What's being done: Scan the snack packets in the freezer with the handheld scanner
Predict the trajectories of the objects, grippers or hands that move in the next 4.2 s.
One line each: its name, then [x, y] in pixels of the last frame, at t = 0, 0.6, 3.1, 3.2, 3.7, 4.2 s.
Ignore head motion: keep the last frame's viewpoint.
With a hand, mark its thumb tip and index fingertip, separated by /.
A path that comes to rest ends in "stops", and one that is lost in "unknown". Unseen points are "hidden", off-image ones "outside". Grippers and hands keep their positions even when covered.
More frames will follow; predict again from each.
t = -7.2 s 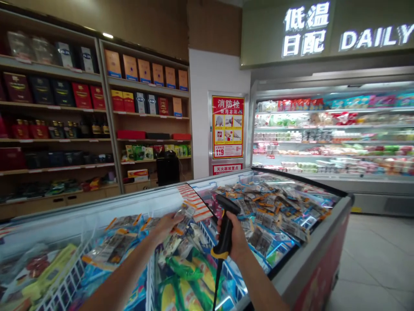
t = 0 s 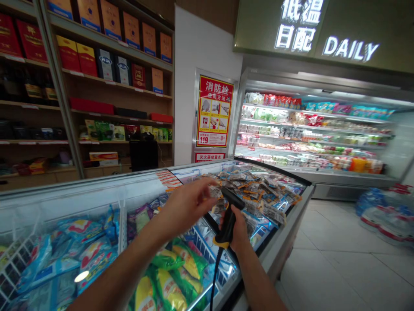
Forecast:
black and yellow handheld barcode scanner: [228, 216] [226, 218] [229, 223] [228, 221] [225, 220] [250, 221]
orange-edged clear snack packet: hidden hidden [185, 198] [189, 198] [193, 196] [218, 193]
left hand: [209, 210]/[207, 197] [187, 206]/[186, 205] [182, 199]/[183, 196] [186, 199]/[187, 195] [189, 197]/[190, 193] [212, 189]/[211, 182]
right hand: [232, 204]/[226, 211] [229, 204]/[222, 207] [231, 206]/[225, 214] [230, 204]/[224, 211] [227, 203]/[220, 209] [252, 205]/[246, 208]

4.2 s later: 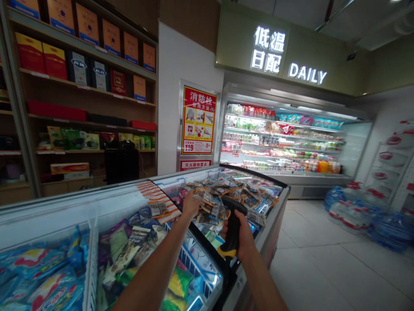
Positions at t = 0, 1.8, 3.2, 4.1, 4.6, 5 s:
black and yellow handheld barcode scanner: [232, 226] [244, 211] [231, 219] [315, 150] [375, 46] [265, 165]
right hand: [234, 210]/[229, 215] [245, 199]/[240, 203] [235, 206]/[230, 210] [321, 134]/[308, 138] [405, 26]/[380, 40] [268, 149]/[261, 155]

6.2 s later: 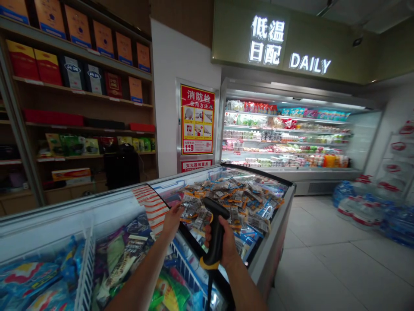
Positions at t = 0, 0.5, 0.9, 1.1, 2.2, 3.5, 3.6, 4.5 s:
black and yellow handheld barcode scanner: [215, 231] [229, 229] [230, 229] [228, 231] [223, 234] [230, 224] [232, 223] [239, 235]
orange-edged clear snack packet: [190, 210] [144, 218] [133, 228] [133, 228] [133, 228] hidden hidden hidden
orange-edged clear snack packet: hidden hidden hidden hidden [198, 208] [135, 227] [133, 227] [110, 232]
left hand: [182, 207]/[184, 203] [140, 217]/[139, 218] [175, 210]/[172, 205] [205, 219]/[199, 217] [197, 209]/[196, 202] [135, 220]/[137, 216] unknown
right hand: [219, 215]/[211, 220] [232, 217]/[225, 218] [234, 218]/[227, 219] [232, 219]/[224, 219] [225, 216]/[217, 222] [229, 207]/[225, 214] [231, 207]/[227, 215] [238, 215]/[234, 224]

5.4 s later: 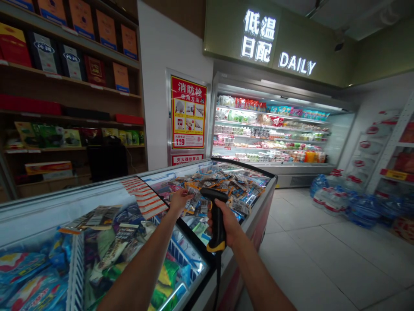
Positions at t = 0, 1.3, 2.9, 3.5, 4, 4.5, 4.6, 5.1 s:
black and yellow handheld barcode scanner: [216, 219] [216, 215] [238, 215] [230, 216] [219, 218] [220, 217] [222, 217] [225, 218]
orange-edged clear snack packet: hidden hidden [209, 196] [201, 195] [159, 205] [78, 225] [89, 225] hidden
right hand: [216, 199]/[211, 208] [216, 199]/[212, 207] [235, 198]/[231, 206] [227, 198]/[224, 208] [218, 201]/[215, 210] [218, 201]/[214, 208] [221, 201]/[217, 209] [223, 202]/[220, 211]

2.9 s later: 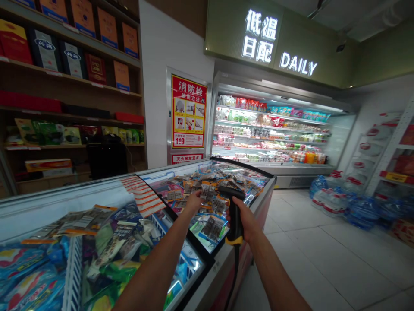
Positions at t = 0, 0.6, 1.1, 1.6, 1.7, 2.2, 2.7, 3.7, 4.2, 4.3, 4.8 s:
black and yellow handheld barcode scanner: [234, 214] [226, 215] [215, 216] [216, 216] [218, 216] [222, 217] [218, 216] [198, 219] [191, 217] [192, 216] [195, 213]
orange-edged clear snack packet: [207, 195] [199, 194] [157, 204] [76, 221] [86, 222] hidden hidden hidden hidden hidden hidden
orange-edged clear snack packet: hidden hidden hidden hidden hidden hidden [193, 207] [175, 199] stops
left hand: [205, 201]/[208, 193] [196, 198]/[200, 192] [155, 206]/[158, 205] [107, 218]/[107, 214] [137, 207]/[139, 201] [187, 208]/[188, 204] [187, 213]/[190, 201] [174, 198]/[174, 196] [170, 198]/[171, 196] stops
right hand: [232, 197]/[228, 205] [224, 197]/[220, 207] [215, 200]/[212, 209] [216, 200]/[211, 207] [218, 201]/[214, 208] [220, 202]/[217, 210] [217, 201]/[214, 209] [196, 201]/[192, 211] [189, 199]/[185, 210] [190, 198]/[186, 209] [192, 194]/[188, 203]

